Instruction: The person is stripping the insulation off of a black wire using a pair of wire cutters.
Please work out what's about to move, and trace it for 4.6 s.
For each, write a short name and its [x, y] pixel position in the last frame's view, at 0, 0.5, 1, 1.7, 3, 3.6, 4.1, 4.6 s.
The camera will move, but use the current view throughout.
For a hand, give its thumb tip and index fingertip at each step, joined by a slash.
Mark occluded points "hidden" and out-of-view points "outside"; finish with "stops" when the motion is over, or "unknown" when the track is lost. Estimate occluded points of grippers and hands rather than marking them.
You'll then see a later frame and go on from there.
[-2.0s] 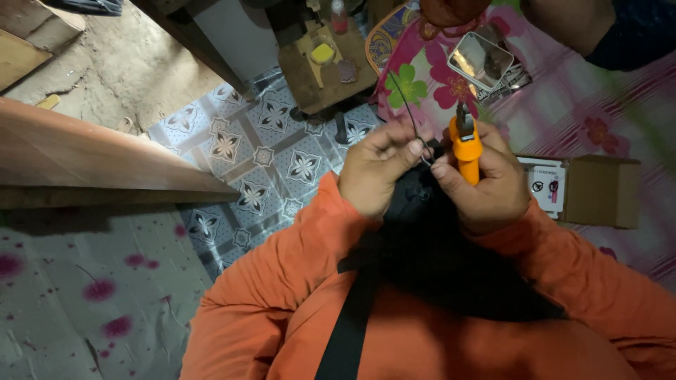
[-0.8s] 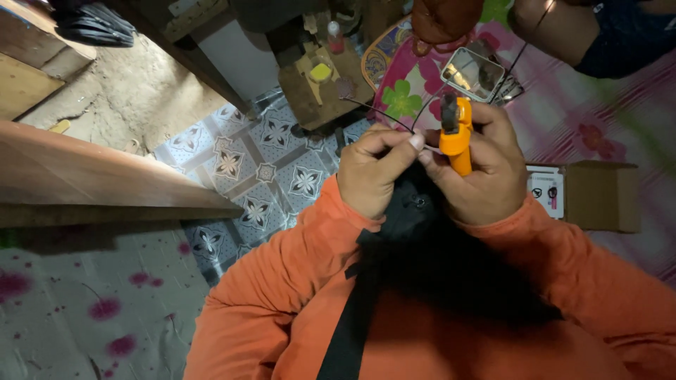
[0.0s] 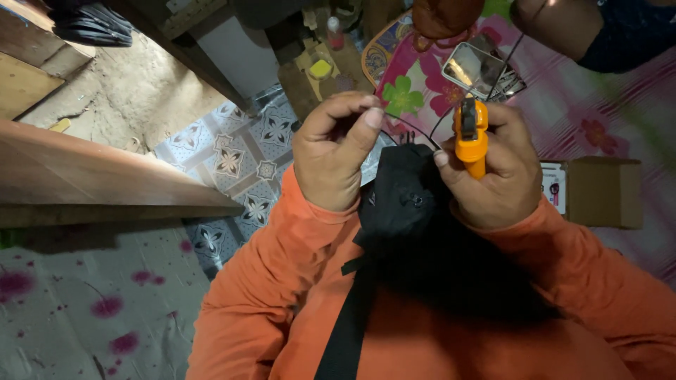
orange-handled wire cutters: [471, 137] [492, 123] [484, 128] [486, 127] [514, 175] [522, 160] [586, 109] [629, 74]
thin black wire: [423, 134] [437, 128] [441, 140] [445, 142] [442, 154] [454, 152] [431, 135] [436, 143]
left hand: [374, 118]/[373, 113] [392, 136]/[403, 109] [433, 156]/[430, 136] [436, 157]/[438, 138] [433, 165]/[436, 156] [451, 167]/[450, 161] [435, 157]/[417, 95] [424, 161]/[415, 112]
right hand: [437, 158]/[447, 148] [454, 153]/[461, 151] [448, 158]/[455, 149] [450, 158]/[453, 153] [516, 202]/[512, 178] [528, 177]/[523, 150] unknown

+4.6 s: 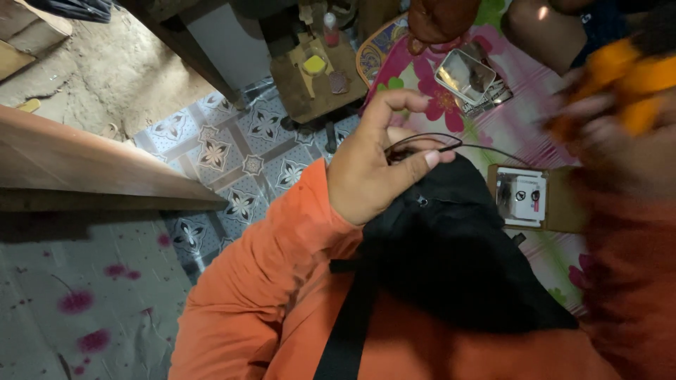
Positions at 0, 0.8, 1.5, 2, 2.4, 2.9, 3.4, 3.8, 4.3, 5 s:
orange-handled wire cutters: [623, 84] [519, 125] [496, 187] [492, 193] [495, 191] [496, 191] [502, 193] [495, 169] [490, 201] [483, 198]
thin black wire: [444, 140] [449, 141] [458, 188] [460, 191] [465, 188] [465, 190] [464, 190] [455, 163] [445, 157] [449, 171]
left hand: [431, 159]/[425, 108] [429, 151]/[428, 136] [438, 187]/[447, 171] [451, 190]/[453, 172] [445, 189]/[456, 171] [450, 188]/[452, 181] [451, 185]/[450, 180] [443, 173]/[441, 157] [421, 168]/[424, 151] [436, 183]/[434, 164]
right hand: [528, 123]/[521, 120] [509, 158]/[491, 150] [484, 207]/[469, 199] [482, 211]/[463, 200] [474, 209]/[466, 204] [474, 201]/[463, 193] [479, 196]/[477, 200] [486, 197]/[472, 160] [496, 239]/[465, 210] [489, 241]/[455, 205]

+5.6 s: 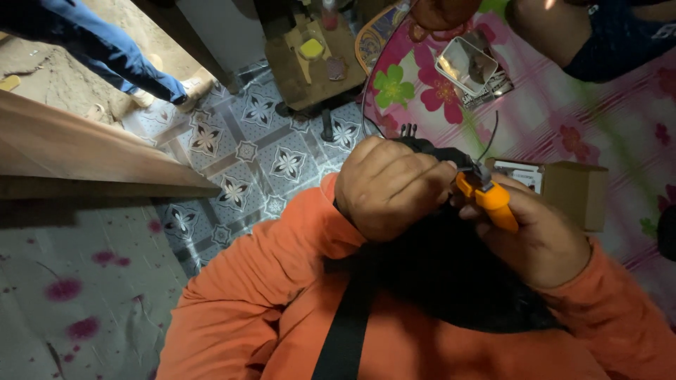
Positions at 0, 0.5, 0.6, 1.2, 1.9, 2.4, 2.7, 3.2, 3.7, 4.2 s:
orange-handled wire cutters: [487, 194] [482, 189] [482, 189] [494, 166] [485, 178] [480, 167] [481, 167] [480, 171] [477, 174] [488, 143]
thin black wire: [463, 169] [460, 165] [460, 165] [410, 167] [432, 139] [437, 142] [437, 143] [437, 145] stops
left hand: [449, 180]/[451, 164] [453, 175]/[447, 162] [453, 177]/[447, 161] [438, 152]/[432, 143] [430, 152]/[431, 138] [437, 156]/[436, 146] [439, 154]/[435, 148] [438, 156]/[432, 153] stops
right hand: [479, 225]/[460, 201] [479, 223]/[465, 208] [479, 225]/[464, 211] [487, 199]/[472, 183] [479, 202]/[471, 172] [478, 198]/[475, 174] [481, 198]/[478, 177] [483, 203]/[478, 187] [477, 200]/[477, 186] [479, 177]/[472, 159]

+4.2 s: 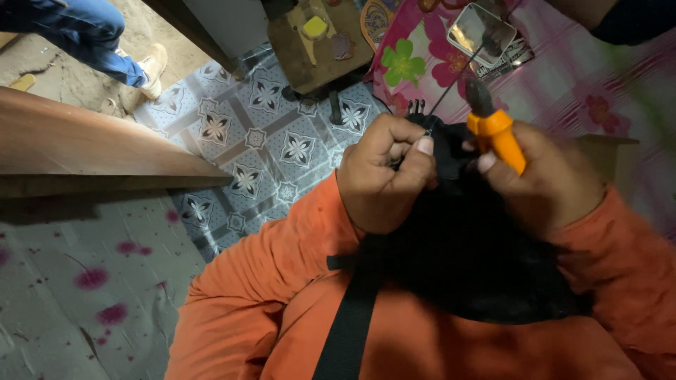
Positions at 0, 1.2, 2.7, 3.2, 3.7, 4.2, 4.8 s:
orange-handled wire cutters: [491, 127] [464, 100] [457, 104] [501, 108] [537, 209] [501, 233] [500, 325]
thin black wire: [427, 133] [433, 153] [445, 155] [426, 129] [432, 63] [428, 76] [513, 10]
left hand: [427, 145]/[422, 141] [443, 162]/[437, 152] [434, 161]/[442, 156] [419, 138]/[427, 130] [462, 177]/[465, 156] [471, 175]/[450, 164] [526, 75]/[506, 86]
right hand: [481, 164]/[474, 145] [451, 151]/[447, 144] [451, 149]/[445, 144] [502, 133]/[503, 86] [540, 227]/[533, 187] [502, 243]/[501, 203] [519, 336]/[479, 304]

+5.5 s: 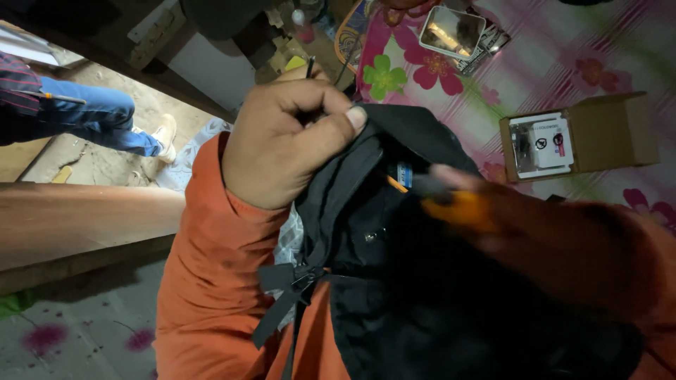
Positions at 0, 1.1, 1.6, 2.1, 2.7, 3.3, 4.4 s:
orange-handled wire cutters: [456, 206] [394, 213] hidden hidden hidden hidden hidden
thin black wire: [311, 69] [325, 98] [311, 129] [388, 141] [390, 134] [325, 117] [313, 111]
small orange plastic stripping tool: [397, 185] hidden [418, 136] [378, 197] [310, 152] [327, 154] [216, 116]
left hand: [359, 121]/[355, 129] [370, 145]/[366, 145] [354, 144]/[359, 119] [381, 183]/[408, 194] [311, 140]/[330, 123] [334, 155]/[347, 141] [243, 130]/[247, 103]
right hand: [482, 243]/[449, 199] [502, 176]/[491, 164] [448, 158]/[461, 135] [393, 141]/[369, 127] [399, 138]/[390, 128] [314, 135]/[305, 115] [319, 124]/[319, 105]

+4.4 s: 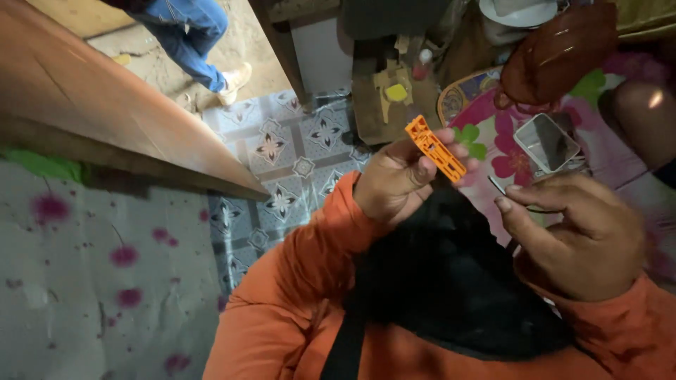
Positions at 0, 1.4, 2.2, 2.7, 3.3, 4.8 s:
small orange plastic stripping tool: [435, 149] [452, 138] [466, 155] [458, 152] [459, 158] [353, 90]
left hand: [424, 163]/[445, 143] [443, 150]/[459, 129] [458, 166]/[471, 147] [399, 131]/[475, 144] [463, 164]/[471, 143] [364, 93]/[365, 82]
right hand: [501, 207]/[514, 192] [512, 202]/[521, 185] [504, 197]/[510, 181] [502, 185]/[509, 174] [497, 184]/[506, 175] [507, 196]/[519, 189]

